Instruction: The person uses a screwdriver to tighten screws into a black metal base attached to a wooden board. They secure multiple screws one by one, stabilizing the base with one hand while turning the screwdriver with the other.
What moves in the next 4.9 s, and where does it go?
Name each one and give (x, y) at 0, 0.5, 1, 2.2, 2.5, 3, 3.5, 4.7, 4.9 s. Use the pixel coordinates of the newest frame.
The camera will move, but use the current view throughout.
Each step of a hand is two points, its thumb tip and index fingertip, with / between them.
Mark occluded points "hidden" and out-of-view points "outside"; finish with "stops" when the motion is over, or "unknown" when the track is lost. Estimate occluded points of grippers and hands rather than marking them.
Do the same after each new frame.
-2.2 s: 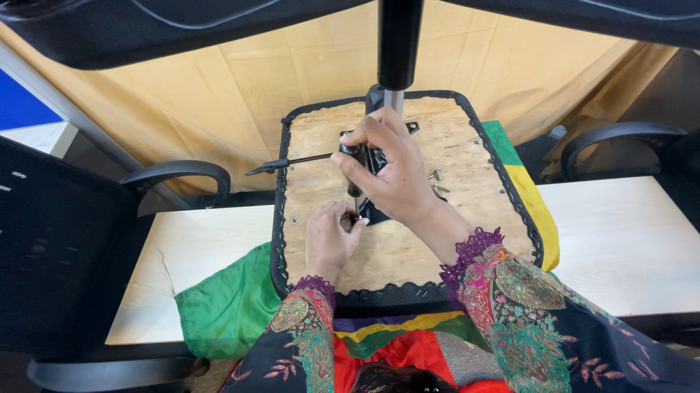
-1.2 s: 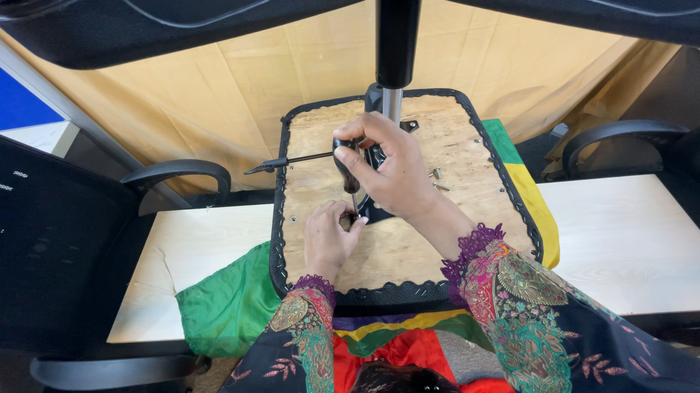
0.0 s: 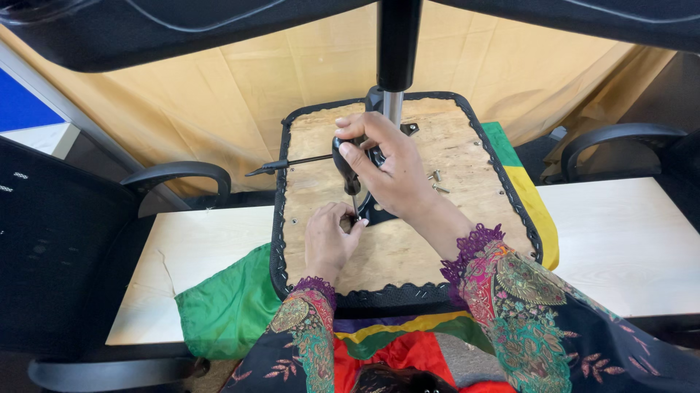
right hand: (342, 147)/(343, 136) (329, 164)/(347, 150) (335, 157)/(348, 146) (345, 147)/(344, 138) (327, 164)/(348, 151) (336, 157)/(342, 150) (341, 154)/(340, 143) (336, 157)/(348, 147) (340, 152)/(337, 140)

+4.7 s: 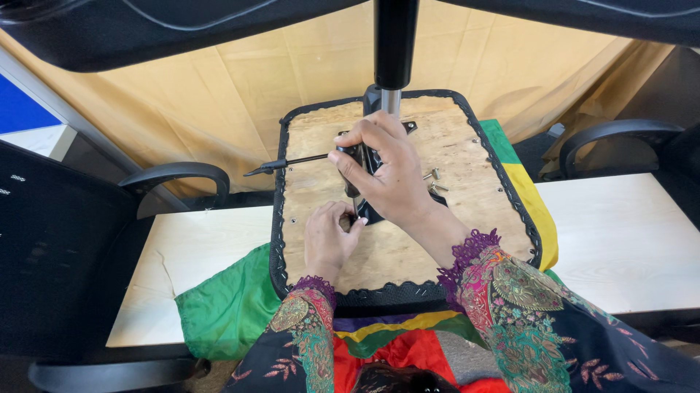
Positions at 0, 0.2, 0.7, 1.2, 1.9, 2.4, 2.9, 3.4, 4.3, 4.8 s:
right hand: (334, 156)/(345, 146) (338, 151)/(334, 139) (336, 157)/(338, 143) (323, 176)/(337, 163) (328, 166)/(342, 154) (332, 162)/(343, 152) (337, 154)/(338, 144) (324, 167)/(342, 154) (331, 164)/(329, 149) (330, 165)/(342, 151)

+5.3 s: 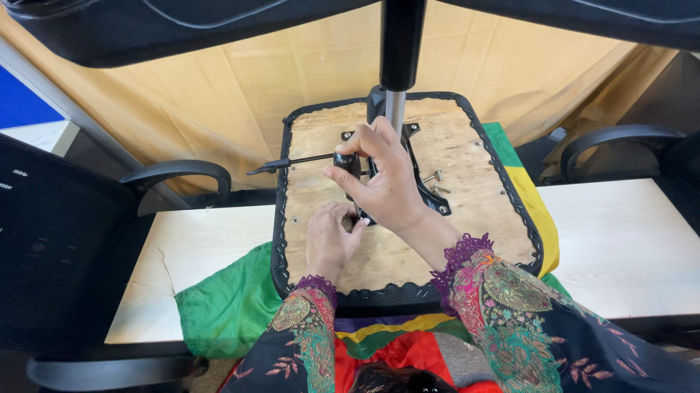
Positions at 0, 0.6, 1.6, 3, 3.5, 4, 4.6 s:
right hand: (328, 171)/(346, 152) (333, 165)/(339, 150) (336, 165)/(355, 144) (332, 169)/(351, 153) (346, 155)/(352, 144) (348, 154)/(343, 139) (323, 179)/(335, 156)

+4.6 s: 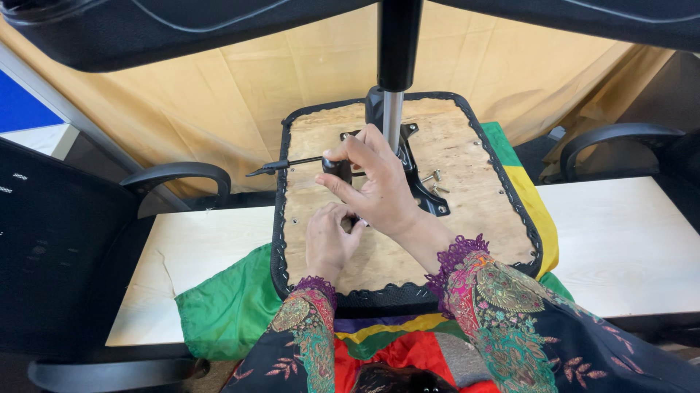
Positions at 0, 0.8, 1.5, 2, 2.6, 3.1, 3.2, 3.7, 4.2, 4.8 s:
black-handled screwdriver: (342, 180) (447, 136) (470, 176) (462, 178) (485, 175) stops
right hand: (320, 181)/(331, 158) (455, 116)/(492, 83) (474, 189)/(499, 186) (463, 197)/(479, 191) (429, 182)/(428, 178) (431, 187)/(428, 182) (435, 173)/(435, 169) (461, 190)/(454, 182) (446, 185)/(442, 178) (455, 184)/(445, 174)

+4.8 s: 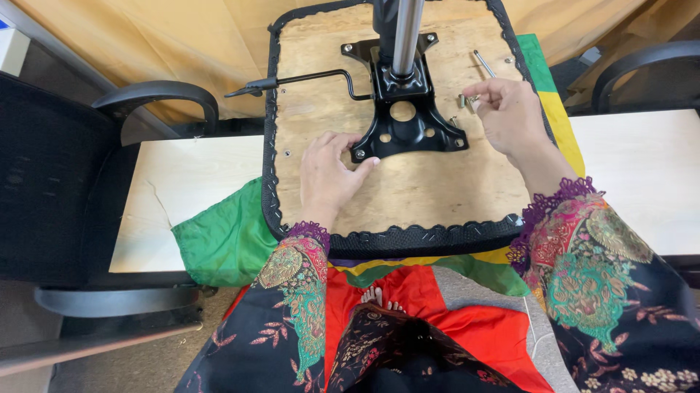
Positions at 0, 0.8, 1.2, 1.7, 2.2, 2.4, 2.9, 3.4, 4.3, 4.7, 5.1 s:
metal screw: (475, 100) (460, 136) (461, 135) (462, 134) (462, 135) (461, 134) (461, 135) (462, 133) (462, 136) (463, 135) (467, 130)
left hand: (374, 161)/(359, 141) (358, 151)/(357, 140) (353, 146)/(352, 144) (354, 146)/(352, 145) (354, 145)/(351, 143) (354, 145)/(352, 143) (354, 146)/(352, 144) (354, 146)/(352, 144) (376, 155)/(361, 130) (438, 157)/(436, 139) (464, 145)/(460, 133)
right hand: (478, 108)/(467, 96) (461, 136)/(460, 127) (464, 138)/(466, 130) (461, 138)/(465, 133) (463, 143)/(470, 126) (466, 138)/(465, 128) (464, 138)/(464, 133) (463, 138)/(467, 133) (463, 141)/(462, 130) (467, 142)/(464, 130) (471, 135)/(473, 134)

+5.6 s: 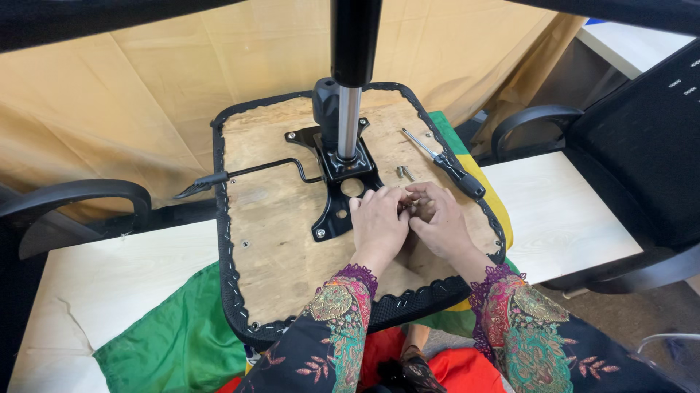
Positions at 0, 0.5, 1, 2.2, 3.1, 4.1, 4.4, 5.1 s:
black-handled screwdriver: (444, 164) (444, 164) (444, 164) (445, 164) (458, 153) (442, 154) stops
left hand: (408, 211)/(407, 201) (410, 210)/(406, 205) (415, 208)/(407, 207) stops
right hand: (414, 220)/(411, 192) (419, 218)/(409, 189) (422, 214)/(417, 191) (459, 190)/(479, 184) (478, 117)/(497, 107) (456, 118)/(470, 105) (451, 122)/(462, 106) (461, 122)/(467, 103)

